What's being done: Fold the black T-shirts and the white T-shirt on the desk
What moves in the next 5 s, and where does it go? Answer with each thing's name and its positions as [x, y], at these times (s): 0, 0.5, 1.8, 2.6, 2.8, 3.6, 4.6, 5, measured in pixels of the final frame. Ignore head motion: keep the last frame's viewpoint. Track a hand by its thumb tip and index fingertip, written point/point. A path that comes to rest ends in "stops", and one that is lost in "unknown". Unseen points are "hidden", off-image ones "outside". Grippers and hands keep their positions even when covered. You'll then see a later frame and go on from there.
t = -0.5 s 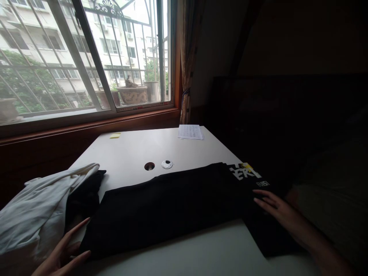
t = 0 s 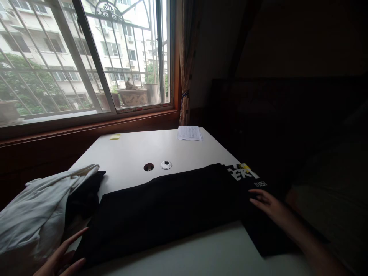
right hand: [251, 199]/[249, 193] [233, 172]/[231, 169] [215, 164]/[216, 162] [154, 199]/[150, 184] [166, 192]/[163, 178] [213, 174]/[212, 166] [218, 173]/[216, 168] [218, 173]/[216, 168]

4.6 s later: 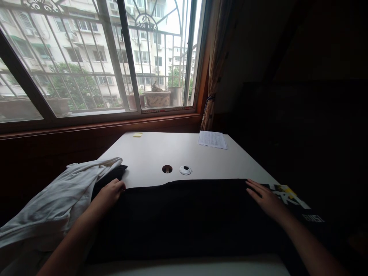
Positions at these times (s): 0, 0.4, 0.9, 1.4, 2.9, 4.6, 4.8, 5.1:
plain black T-shirt: [187, 219] [188, 218] [188, 218] [188, 218] [187, 218] [188, 211] [188, 212] [188, 215]
left hand: [124, 188]/[126, 191] [134, 189]/[141, 182] [155, 205]/[158, 188] [153, 203]/[154, 187] [146, 201]/[149, 187] [141, 194]/[142, 184] [140, 190]/[140, 183] [139, 189]/[139, 189]
right hand: [249, 190]/[245, 183] [249, 190]/[245, 184] [254, 190]/[251, 184] [255, 189]/[257, 187] [262, 202]/[267, 210] [279, 194]/[279, 194] unknown

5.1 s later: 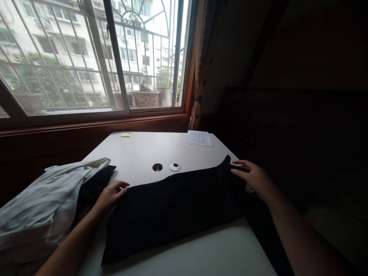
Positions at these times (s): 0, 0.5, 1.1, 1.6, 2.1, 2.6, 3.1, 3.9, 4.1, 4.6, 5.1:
plain black T-shirt: [178, 209] [159, 212] [159, 220] [168, 219] [168, 219] [168, 218] [168, 218] [163, 226] stops
left hand: [130, 187]/[130, 187] [128, 189]/[129, 187] [132, 189]/[133, 190] [141, 197]/[140, 192] [141, 197]/[136, 199] [139, 191]/[136, 190] [138, 191]/[138, 184] [124, 211]/[131, 201] [123, 214]/[129, 204] [155, 217]/[165, 201] [157, 219]/[164, 199]
right hand: [232, 170]/[233, 163] [131, 229]/[129, 209] [186, 214]/[178, 203] outside/[172, 256] [175, 262]/[172, 259] [176, 261]/[175, 255] [181, 252]/[173, 251] outside outside outside outside

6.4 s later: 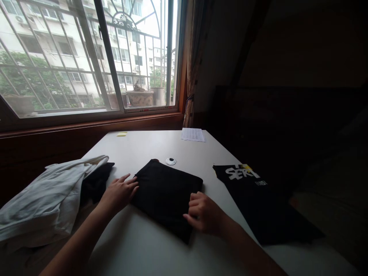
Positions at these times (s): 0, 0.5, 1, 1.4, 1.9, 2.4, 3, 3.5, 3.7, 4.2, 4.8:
plain black T-shirt: [165, 195] [164, 203] [168, 219] [171, 224] [171, 226] [170, 225] [170, 224] [171, 223] [171, 223] [171, 222] [173, 221]
left hand: [138, 188]/[141, 186] [140, 188]/[142, 179] [144, 190]/[147, 176] [145, 192]/[147, 179] [148, 191]/[147, 187] [145, 189]/[141, 190] [145, 184]/[141, 187] [143, 187]/[142, 182] [141, 189]/[142, 181] [142, 185]/[142, 185] [140, 179]/[139, 173]
right hand: [186, 216]/[193, 223] [188, 204]/[187, 206] [185, 221]/[182, 225] [184, 228]/[191, 237] [186, 189]/[184, 183] [179, 183]/[178, 180] [182, 177]/[182, 178] [184, 179]/[184, 174] [185, 181]/[184, 176] [187, 176]/[186, 172] [188, 174]/[187, 169]

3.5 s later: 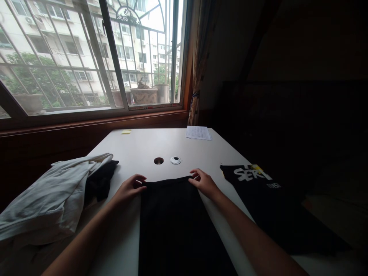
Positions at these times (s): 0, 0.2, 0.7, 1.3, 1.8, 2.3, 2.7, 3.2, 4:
plain black T-shirt: [176, 225] [176, 225] [176, 224] [178, 223] [178, 223] [178, 223] [178, 223] [179, 220] [184, 217]
left hand: [147, 187]/[146, 181] [145, 189]/[146, 181] [146, 185]/[146, 185] [145, 178]/[143, 172] [158, 197]/[161, 182] [154, 193]/[156, 179] [146, 186]/[149, 175] [151, 192]/[157, 189] [150, 190]/[156, 184]
right hand: [190, 179]/[190, 174] [191, 181]/[190, 176] [193, 176]/[192, 172] [194, 174]/[193, 169] [178, 195]/[171, 184] [185, 183]/[181, 175] [196, 176]/[190, 171] [190, 185]/[193, 179] [191, 190]/[187, 174]

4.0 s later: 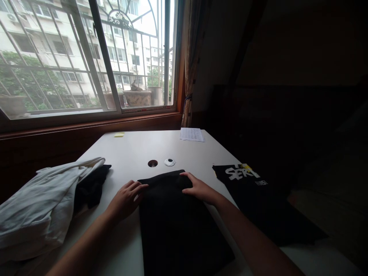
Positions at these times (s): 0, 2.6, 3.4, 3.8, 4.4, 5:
plain black T-shirt: [177, 219] [264, 206] [259, 198] [261, 202] [263, 202] [266, 203]
right hand: [184, 191]/[180, 175] [286, 209]/[285, 193] [253, 170]/[259, 162] [272, 190]/[273, 179] unknown

